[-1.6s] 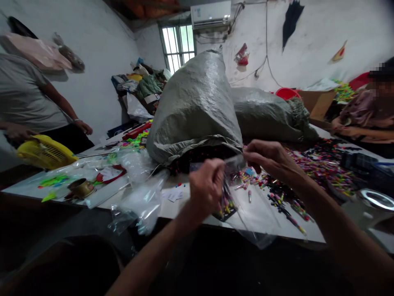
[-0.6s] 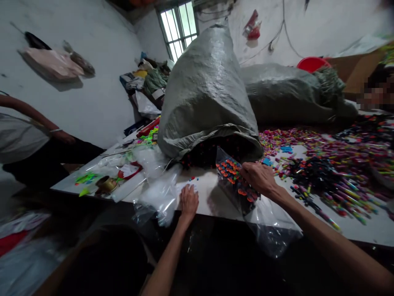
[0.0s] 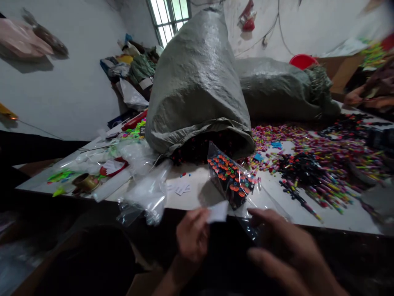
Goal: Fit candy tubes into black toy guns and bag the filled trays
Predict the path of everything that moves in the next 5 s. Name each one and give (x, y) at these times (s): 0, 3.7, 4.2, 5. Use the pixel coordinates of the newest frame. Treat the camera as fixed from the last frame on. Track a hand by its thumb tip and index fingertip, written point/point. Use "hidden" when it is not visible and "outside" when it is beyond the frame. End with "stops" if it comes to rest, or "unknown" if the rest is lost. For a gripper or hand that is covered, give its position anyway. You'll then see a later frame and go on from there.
clear bag with tray of toy guns: (231, 178) outside hidden hidden
right hand: (256, 237)/(252, 210) outside unknown

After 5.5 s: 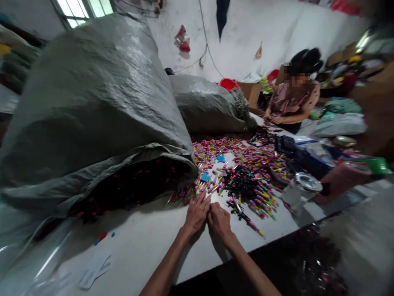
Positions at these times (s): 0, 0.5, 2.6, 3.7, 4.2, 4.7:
black toy gun: hidden hidden hidden (102, 244) (161, 248) (172, 263)
pink candy tube: hidden hidden (202, 205) (204, 207) (177, 230) (173, 248)
left hand: (207, 204)/(211, 196) (200, 198)/(208, 192) unknown
right hand: (212, 212)/(210, 210) (206, 201)/(206, 203) (204, 208)/(205, 211) (204, 209)/(207, 209) (177, 233)/(182, 226) (175, 250)/(179, 240)

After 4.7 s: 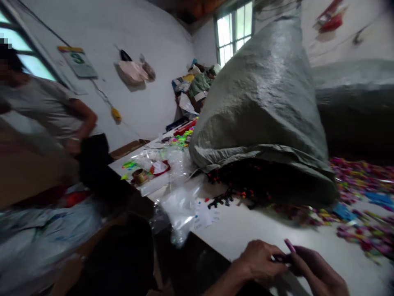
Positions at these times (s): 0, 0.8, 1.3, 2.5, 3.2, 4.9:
black toy gun: (278, 258) (293, 266) (296, 275) hidden hidden hidden
pink candy tube: (291, 247) (317, 277) (324, 285) hidden hidden hidden
black toy gun: hidden hidden hidden (256, 187) (275, 234) hidden
left hand: (287, 271)/(289, 261) (299, 274)/(302, 275) (303, 283)/(301, 284) (263, 198)/(267, 194) (284, 238)/(282, 233) unknown
right hand: (293, 252)/(290, 245) (323, 279)/(309, 271) (332, 288)/(316, 280) (316, 225)/(310, 221) (311, 247)/(309, 243) unknown

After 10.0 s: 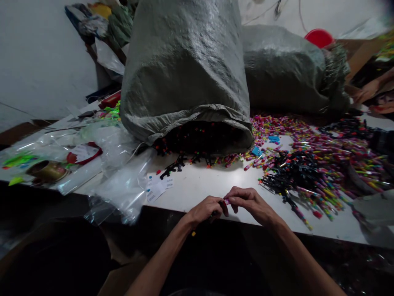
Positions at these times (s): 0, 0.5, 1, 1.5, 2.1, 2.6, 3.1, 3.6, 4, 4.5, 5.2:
black toy gun: (212, 215) (214, 218) (213, 225) hidden hidden hidden hidden hidden hidden hidden hidden
pink candy tube: (228, 201) (230, 204) (232, 217) hidden hidden hidden hidden hidden hidden hidden hidden
black toy gun: hidden hidden hidden (177, 160) (208, 180) (214, 184) (215, 184) (222, 188) (269, 179) hidden hidden
pink candy tube: hidden hidden hidden hidden (226, 189) (229, 198) (231, 201) (232, 204) hidden hidden hidden
black toy gun: (173, 168) (173, 168) (173, 168) (173, 168) (173, 168) (173, 168) (173, 168) (173, 168) (166, 175) (187, 167) (206, 196)
left hand: (221, 213)/(228, 216) (224, 215)/(234, 217) (229, 229)/(230, 236) (184, 162)/(183, 159) (215, 175)/(209, 175) (220, 177)/(214, 179) (222, 179)/(215, 180) (231, 184)/(224, 184) (184, 166)/(184, 160) (195, 163)/(196, 164) (207, 175)/(207, 175)
right hand: (230, 200)/(226, 202) (233, 203)/(227, 204) (231, 216)/(226, 216) (264, 176)/(261, 172) (226, 189)/(224, 191) (227, 201)/(224, 199) (230, 204)/(227, 199) (229, 206)/(227, 207) (267, 182)/(270, 174) (230, 167)/(227, 166) (222, 198)/(218, 195)

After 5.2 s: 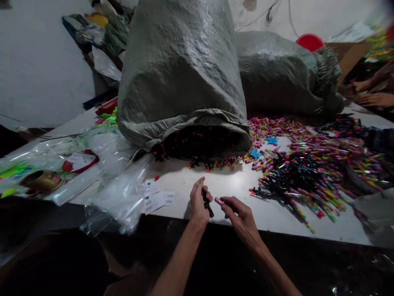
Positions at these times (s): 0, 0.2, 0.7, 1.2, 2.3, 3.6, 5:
black toy gun: (206, 202) (207, 198) (209, 199) (210, 198) (213, 199) (214, 202) hidden
pink candy tube: (220, 202) (218, 211) (220, 214) (220, 214) (222, 215) (221, 214) hidden
left hand: (206, 180)/(206, 180) (204, 176)/(205, 176) (200, 175)/(203, 174) (199, 175)/(202, 175) (200, 176)/(204, 176) (201, 177)/(204, 177) (204, 160)/(204, 156)
right hand: (223, 204)/(218, 201) (221, 219)/(215, 210) (224, 222)/(219, 212) (224, 224)/(219, 211) (227, 225)/(222, 212) (225, 222)/(218, 211) unknown

